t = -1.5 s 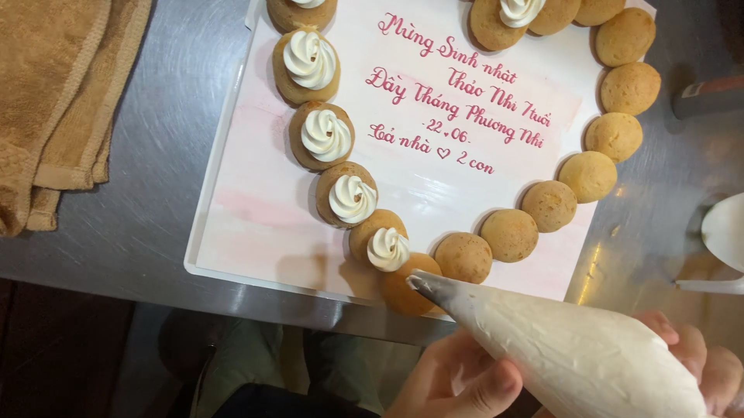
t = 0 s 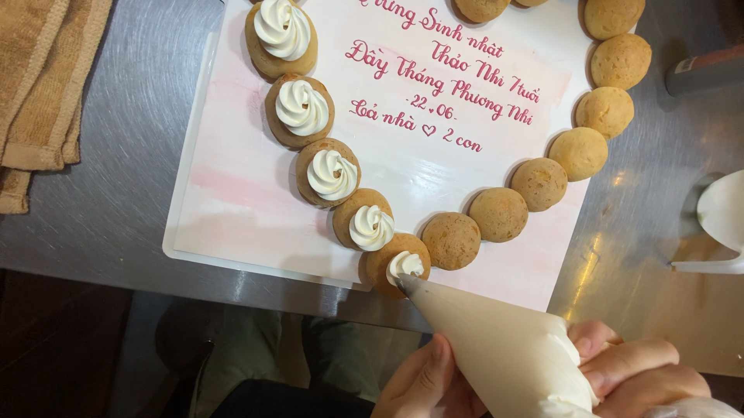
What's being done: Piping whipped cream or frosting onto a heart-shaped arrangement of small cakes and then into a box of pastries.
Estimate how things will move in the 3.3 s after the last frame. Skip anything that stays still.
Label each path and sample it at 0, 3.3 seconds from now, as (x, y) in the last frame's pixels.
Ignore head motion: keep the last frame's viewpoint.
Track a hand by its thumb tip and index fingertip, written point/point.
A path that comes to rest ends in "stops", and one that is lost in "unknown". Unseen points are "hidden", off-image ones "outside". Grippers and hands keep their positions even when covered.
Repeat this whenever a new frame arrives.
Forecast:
left hand: (435, 334)/(496, 318) outside/(671, 13)

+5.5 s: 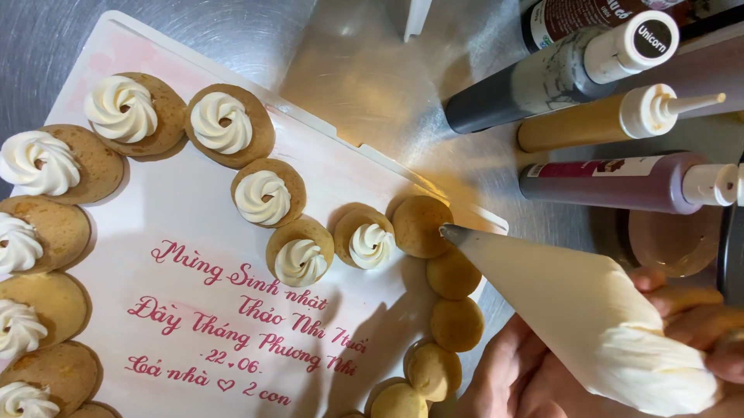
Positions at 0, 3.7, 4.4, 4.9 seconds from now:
piping bag of white cream: (581, 313) (569, 340) hidden hidden
left hand: (538, 389)/(534, 307) (539, 391)/(548, 326) (535, 405)/(544, 345) (537, 406)/(545, 341)
right hand: (738, 391)/(701, 379) (684, 358)/(682, 353) unknown

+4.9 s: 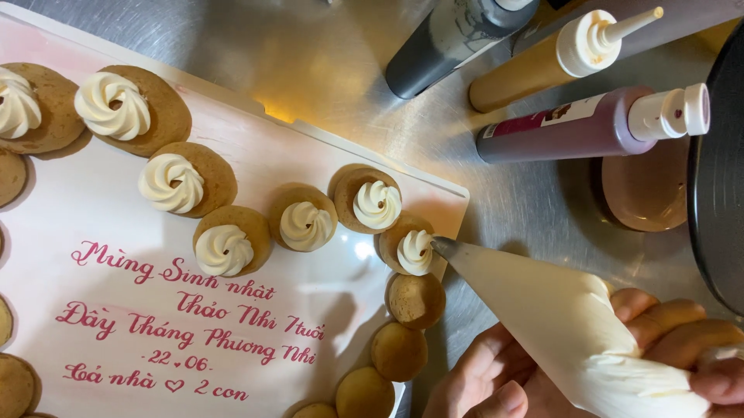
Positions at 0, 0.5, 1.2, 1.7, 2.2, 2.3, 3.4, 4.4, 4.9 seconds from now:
piping bag of white cream: hidden (563, 367) (563, 362) (549, 362) (556, 371) (555, 371) (544, 392) (538, 391) (538, 400)
left hand: (508, 393)/(526, 317) (519, 408)/(538, 345) (514, 400)/(538, 342) unknown

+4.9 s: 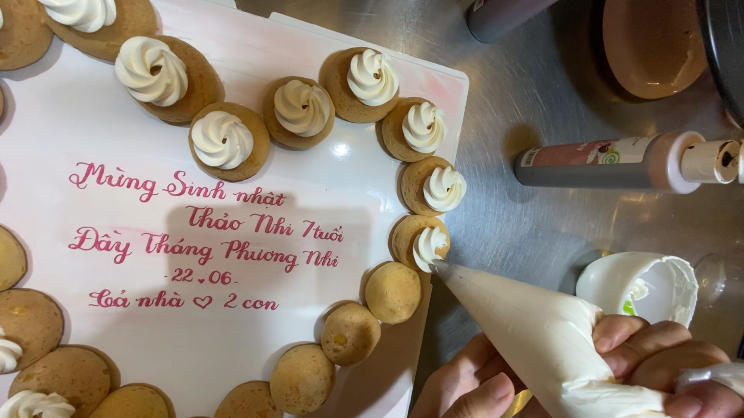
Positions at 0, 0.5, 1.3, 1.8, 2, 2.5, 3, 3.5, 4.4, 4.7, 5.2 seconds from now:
piping bag of white cream: (546, 343) (561, 333) (563, 351) (559, 352) (560, 348) (548, 353) (545, 364) (564, 362) (520, 376) (514, 374) (504, 380)
left hand: (504, 379)/(532, 321) (506, 378)/(535, 322) (532, 399)/(551, 334) (525, 404)/(542, 336) (526, 400)/(542, 334) (502, 414)/(524, 340) outside/(519, 349) (522, 416)/(540, 344) outside/(497, 347) outside/(493, 350) outside/(483, 352)
right hand: outside/(670, 405) (691, 400)/(676, 386) outside/(690, 410) outside/(683, 410) outside/(677, 409) outside/(673, 413) outside outside outside outside outside

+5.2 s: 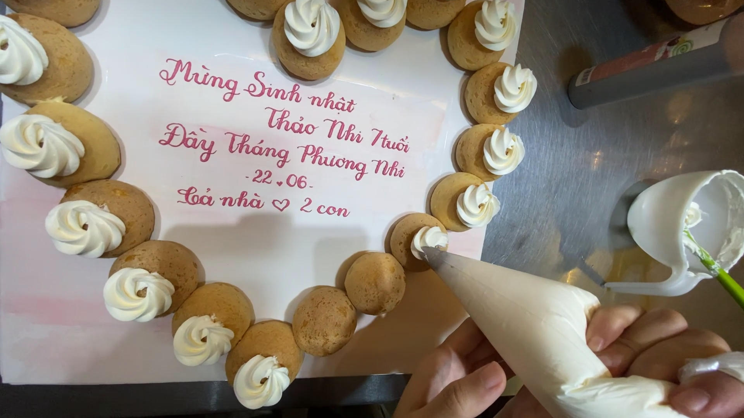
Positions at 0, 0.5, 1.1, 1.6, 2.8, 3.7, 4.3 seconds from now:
piping bag of white cream: (541, 331) (537, 340) (559, 328) (498, 344) (485, 344) (517, 328) (445, 351)
left hand: (491, 372)/(520, 297) (498, 383)/(521, 308) (515, 370)/(536, 306) (465, 395)/(493, 315) (435, 400)/(477, 315) (462, 389)/(497, 301) (411, 402)/(454, 328)
right hand: (683, 396)/(681, 393) (678, 412)/(666, 408) (716, 386)/(688, 386) (635, 394)/(629, 400) (601, 398)/(599, 397) (625, 344)/(627, 361) (518, 386)/(561, 399)

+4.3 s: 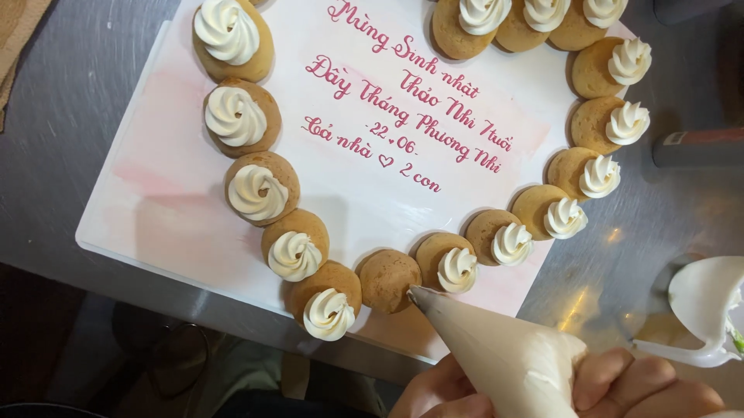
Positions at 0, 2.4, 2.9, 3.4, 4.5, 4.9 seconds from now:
piping bag of white cream: (511, 360) (519, 340) outside hidden outside outside
left hand: (485, 395)/(517, 342) (490, 415)/(495, 381) unknown
right hand: (595, 407)/outside (622, 383)/outside outside unknown

